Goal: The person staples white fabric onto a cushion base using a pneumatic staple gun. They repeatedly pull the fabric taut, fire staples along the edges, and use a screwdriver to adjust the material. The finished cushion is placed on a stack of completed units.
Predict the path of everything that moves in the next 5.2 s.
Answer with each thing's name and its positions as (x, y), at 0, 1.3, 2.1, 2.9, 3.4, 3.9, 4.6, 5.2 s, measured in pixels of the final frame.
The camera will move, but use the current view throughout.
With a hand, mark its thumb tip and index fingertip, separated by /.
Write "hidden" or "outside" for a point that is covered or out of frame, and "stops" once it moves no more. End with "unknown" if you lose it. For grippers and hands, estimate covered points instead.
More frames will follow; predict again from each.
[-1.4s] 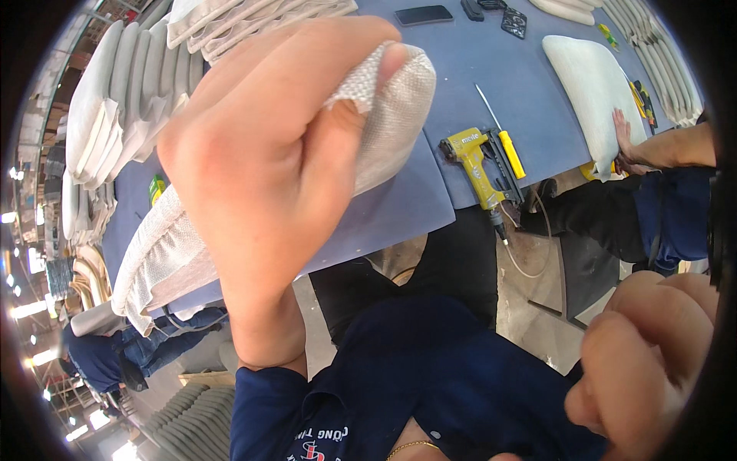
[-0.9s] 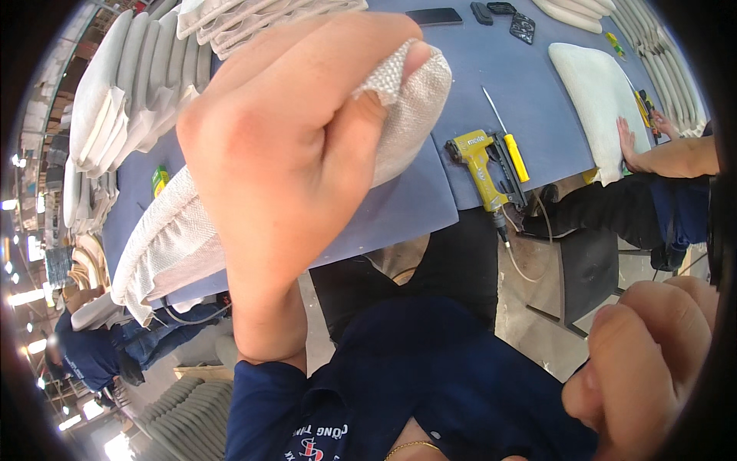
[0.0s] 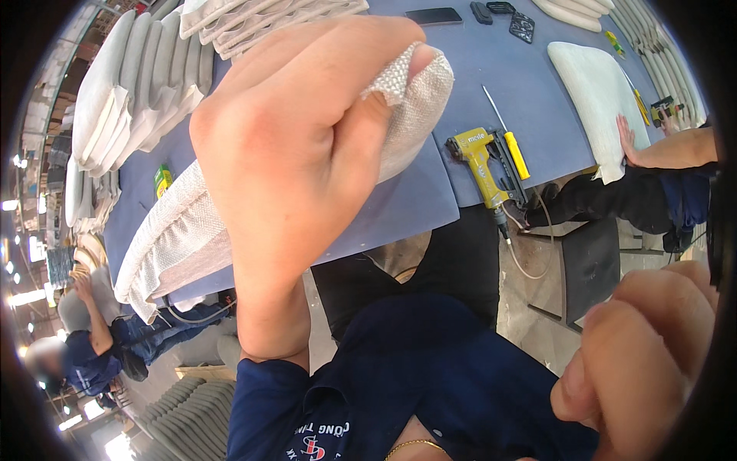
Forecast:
white fabric-covered cushion: (276, 190) (280, 196) (250, 211) (220, 216) (224, 219) (220, 224) (274, 204) (339, 218)
left hand: (392, 55)/(395, 33) (390, 77)/(406, 50) (360, 86)/(414, 55) (370, 88)/(397, 67) (402, 90)/(417, 80) (374, 104)/(413, 72) (417, 172)/(434, 156) (443, 293)/(458, 286)
right hand: (577, 369)/(586, 372) (531, 208)/(491, 205) unknown

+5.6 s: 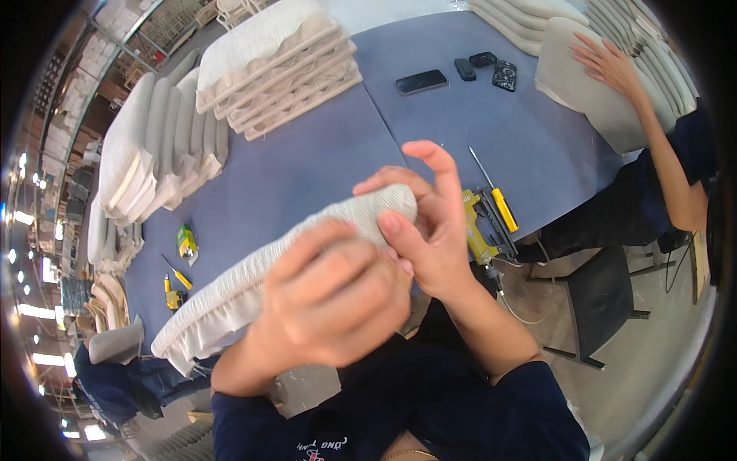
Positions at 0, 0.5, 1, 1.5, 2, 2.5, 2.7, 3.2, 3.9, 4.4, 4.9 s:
white fabric-covered cushion: (271, 282) (287, 256) (286, 254) (289, 259) (291, 274) (292, 269) (296, 275) (328, 307) (313, 249) (330, 243) (348, 276)
left hand: (393, 287)/(399, 275) (391, 162)/(391, 146) (402, 196)/(412, 153) (406, 196)/(411, 166) (415, 214)/(418, 184) (407, 208)/(412, 186) (416, 202)/(422, 202) (401, 194)/(398, 241) (386, 234)/(397, 189) (394, 246)/(395, 192) (426, 293)/(417, 231)
right hand: (377, 223)/(405, 144) (364, 206)/(405, 134) (390, 227)/(419, 206) (356, 224)/(396, 249) (389, 230)/(377, 286) (368, 221)/(370, 278) (394, 242)/(389, 288) (440, 311)/(412, 313) (362, 256)/(362, 267) (363, 263)/(371, 273) (397, 309)/(391, 307)

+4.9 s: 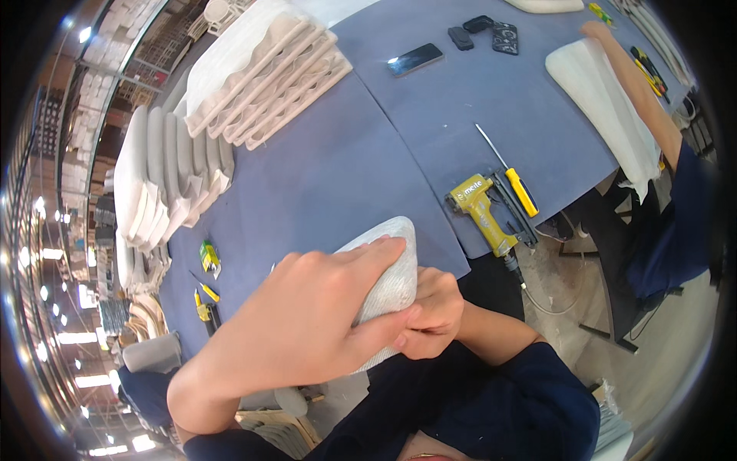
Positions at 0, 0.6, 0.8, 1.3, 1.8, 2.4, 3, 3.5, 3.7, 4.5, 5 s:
white fabric-covered cushion: (322, 305) (289, 309) (287, 296) (279, 285) (279, 304) (289, 313) (287, 310) (295, 313) (288, 316) (263, 260) (264, 262)
yellow and blue screwdriver: (510, 171) (510, 171) (510, 171) (513, 171) (510, 148) (497, 117) (634, 157) (631, 329) (557, 133) (495, 155) (495, 155)
yellow pneumatic staple gun: (488, 213) (488, 213) (488, 213) (488, 213) (488, 213) (488, 213) (488, 213) (488, 213) (488, 213) (474, 216) (440, 212)
left hand: (403, 322)/(395, 248) (379, 245)/(378, 227) (375, 262)/(370, 226) (365, 243)/(363, 199) (382, 269)/(374, 220) (389, 286)/(366, 251) (388, 286)/(359, 253) (385, 279)/(368, 248) (382, 276)/(369, 240) (324, 161)/(310, 157) (336, 175)/(315, 156)
right hand: (382, 332)/(377, 329) (374, 289)/(391, 304) (361, 273)/(376, 290) (514, 180)/(521, 172) (510, 150)/(518, 130) (489, 147)/(487, 75) (426, 262)/(495, 98) (432, 325)/(547, 197) (458, 182)/(494, 99) (487, 229)/(490, 201) (449, 217)/(454, 205)

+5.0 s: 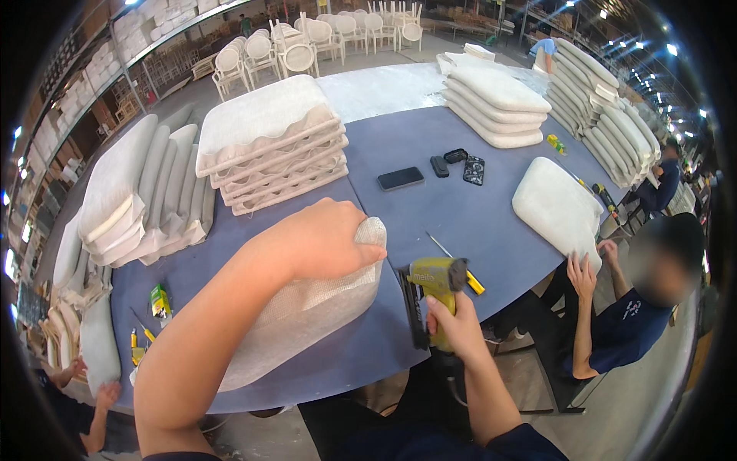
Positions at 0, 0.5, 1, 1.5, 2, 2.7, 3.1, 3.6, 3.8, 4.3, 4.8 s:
white fabric-covered cushion: (288, 313) (295, 318) (294, 326) (297, 333) (242, 366) (247, 438) (258, 401) (267, 310) (257, 313) (257, 290) (228, 261)
yellow pneumatic staple gun: (434, 295) (420, 306) (425, 305) (432, 309) (454, 285) (429, 299) stops
left hand: (382, 253)/(352, 237) (366, 262)/(359, 239) (365, 264)/(361, 248) (372, 271)/(366, 253) (338, 359)/(326, 312) (145, 408)/(157, 389) (161, 331)/(164, 311) (189, 261)/(206, 234) (199, 293)/(223, 267) (265, 371)/(260, 310) (207, 306)/(190, 275)
right hand: (430, 304)/(432, 297) (390, 336)/(393, 326) (398, 327)/(400, 317) (405, 325)/(405, 311) (441, 300)/(445, 282) outside/(309, 451) outside/(333, 435) (323, 379)/(296, 342) (314, 388)/(292, 335) (310, 364)/(316, 296) (366, 329)/(366, 307)

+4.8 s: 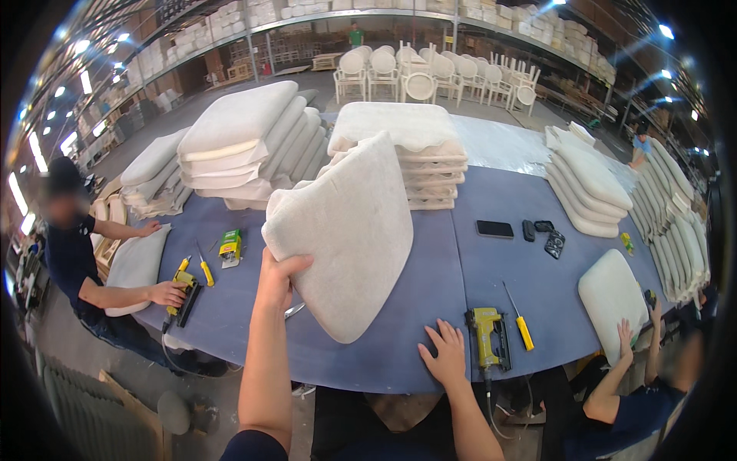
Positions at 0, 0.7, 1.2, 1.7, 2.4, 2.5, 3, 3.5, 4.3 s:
white fabric-covered cushion: (346, 234) (381, 241) (380, 252) (407, 328) (376, 242) (372, 241) (377, 240) (384, 256) (414, 357)
yellow and blue screwdriver: (519, 318) (519, 318) (519, 318) (519, 318) (519, 318) (519, 318) (519, 317) (529, 316) (560, 326)
left hand: (311, 262)/(298, 231) (308, 290)/(307, 243) (285, 296)/(285, 248) (318, 338)/(323, 320) (282, 253)/(281, 221) (278, 248)/(278, 218) (287, 260)/(288, 227) (289, 291)/(287, 248) (333, 380)/(337, 360)
right hand: (422, 345)/(430, 326) (431, 342)/(432, 331) (433, 343)/(432, 334) (513, 337)/(524, 305) (476, 360)/(488, 334) (477, 359)/(487, 333) (514, 341)/(528, 325) (537, 339)/(535, 334) (535, 315)/(534, 313)

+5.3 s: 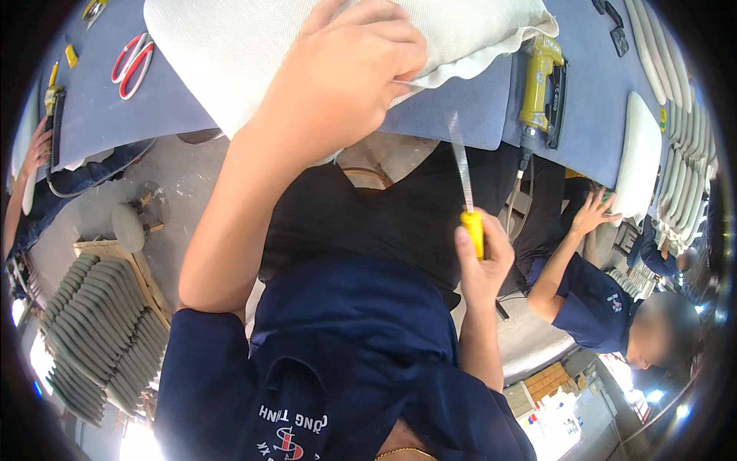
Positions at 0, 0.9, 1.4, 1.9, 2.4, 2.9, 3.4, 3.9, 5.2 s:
white fabric-covered cushion: (334, 46) (347, 46) (339, 35) (349, 27) (357, 11) outside outside outside (350, 3)
yellow and blue screwdriver: (470, 210) (457, 197) (474, 184) (450, 185) (425, 191) (399, 197) (392, 195) (395, 190) (468, 219)
left hand: (397, 81)/(394, 75) (363, 84)/(356, 84) (364, 90)/(361, 92) (357, 91)/(353, 91) (351, 94)/(354, 88) (348, 95)/(348, 90) (351, 96)/(352, 91) (351, 99)/(352, 92) (350, 102)/(367, 107)
right hand: (457, 229)/(468, 210) (463, 223)/(471, 193) (489, 221)/(491, 183) (450, 209)/(458, 186) (424, 209)/(427, 187) (410, 204)/(387, 202) (390, 208)/(389, 202) (408, 186)/(382, 202) (469, 236)/(468, 211)

